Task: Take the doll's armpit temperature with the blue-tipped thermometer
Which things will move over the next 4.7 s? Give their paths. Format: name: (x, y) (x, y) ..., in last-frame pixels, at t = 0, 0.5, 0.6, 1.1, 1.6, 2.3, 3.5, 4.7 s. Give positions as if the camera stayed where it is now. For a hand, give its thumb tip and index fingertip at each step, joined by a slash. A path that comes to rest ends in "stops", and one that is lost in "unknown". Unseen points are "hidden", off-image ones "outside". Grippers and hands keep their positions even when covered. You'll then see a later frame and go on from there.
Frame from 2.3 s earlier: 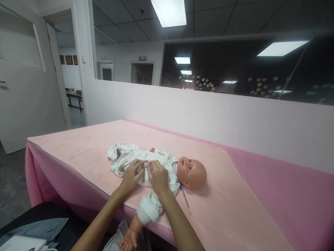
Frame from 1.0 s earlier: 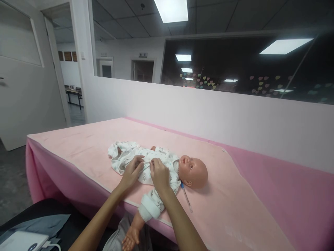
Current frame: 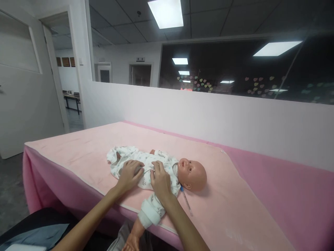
blue-tipped thermometer: (186, 200) (186, 200) (186, 200) (196, 191) (202, 142) (194, 147) (184, 199) (181, 187)
left hand: (143, 168)/(144, 168) (144, 165)/(141, 169) (145, 164)/(140, 169) (158, 148)/(155, 153) (160, 151)/(160, 156) (160, 151)/(160, 156) (168, 167)/(170, 168) (164, 164)/(165, 163)
right hand: (153, 170)/(151, 164) (190, 205)/(193, 208) (190, 205)/(191, 209) (212, 186)/(217, 203) (213, 144)/(226, 153) (207, 141)/(221, 150) (192, 204)/(194, 214) (167, 166)/(164, 157)

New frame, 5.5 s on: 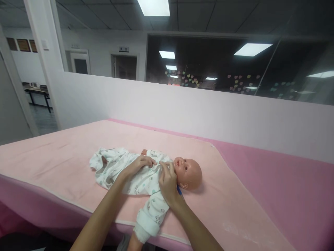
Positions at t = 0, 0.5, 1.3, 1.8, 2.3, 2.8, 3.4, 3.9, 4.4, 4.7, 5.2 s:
left hand: (152, 163)/(152, 169) (150, 174)/(150, 172) (152, 170)/(153, 170) (143, 172)/(145, 164) (135, 173)/(136, 172) (137, 175)/(140, 170) (137, 176)/(135, 175) (135, 173)/(136, 174) (135, 169)/(133, 172) (129, 165)/(132, 167) (167, 159)/(168, 158)
right hand: (165, 169)/(158, 162) (158, 175)/(151, 170) (155, 171)/(152, 171) (155, 171)/(153, 172) (155, 171)/(153, 172) (154, 172)/(152, 173) (154, 171)/(152, 173) (155, 171)/(153, 173) (155, 171)/(153, 173) (156, 171)/(152, 167) (195, 197)/(192, 198)

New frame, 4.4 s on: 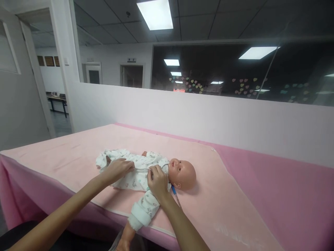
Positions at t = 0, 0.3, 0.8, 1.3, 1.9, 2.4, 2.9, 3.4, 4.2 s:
left hand: (134, 167)/(132, 170) (129, 163)/(131, 165) (163, 159)/(165, 159) (157, 154)/(159, 155) (156, 154)/(156, 155) (156, 148)/(155, 151) (157, 155)/(154, 161) stops
right hand: (152, 170)/(149, 171) (152, 170)/(149, 166) (185, 194)/(184, 196) (190, 195)/(187, 202) (160, 156)/(158, 157) (162, 174)/(161, 175) (185, 159)/(182, 160) (194, 159)/(189, 158) (188, 161)/(185, 163)

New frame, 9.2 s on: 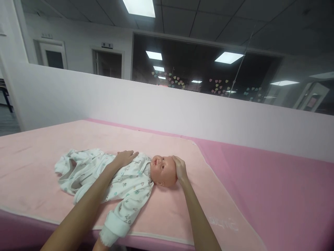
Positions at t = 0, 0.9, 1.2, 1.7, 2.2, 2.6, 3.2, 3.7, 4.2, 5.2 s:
right hand: (172, 155)/(170, 161) (172, 156)/(169, 160) (172, 155)/(170, 160) (173, 156)/(169, 158) (173, 156)/(170, 160) (173, 156)/(169, 160) (172, 156)/(170, 160) (172, 156)/(171, 161) (172, 156)/(169, 160) (173, 156)/(171, 154)

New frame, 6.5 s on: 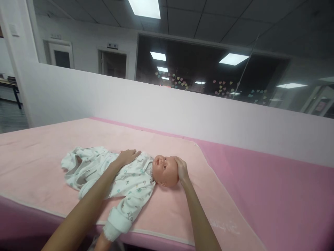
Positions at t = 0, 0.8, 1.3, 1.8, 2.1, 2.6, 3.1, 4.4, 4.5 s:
blue-tipped thermometer: hidden hidden hidden (153, 151) (152, 146) (163, 188) (157, 185) (160, 194) (160, 194)
left hand: (141, 151)/(137, 157) (142, 156)/(142, 160) (137, 149)/(135, 157) (143, 159)/(141, 165) (150, 163)/(143, 168) (146, 165)/(149, 166) (148, 160)/(146, 163) (140, 162)/(143, 162) (141, 161)/(142, 163)
right hand: (175, 156)/(171, 159) (140, 174)/(139, 173) (142, 156)/(142, 156) (163, 145)/(162, 151) (165, 140)/(161, 143) (178, 191)/(176, 189) (160, 189)/(154, 187) (141, 165)/(139, 163) (142, 165)/(139, 162)

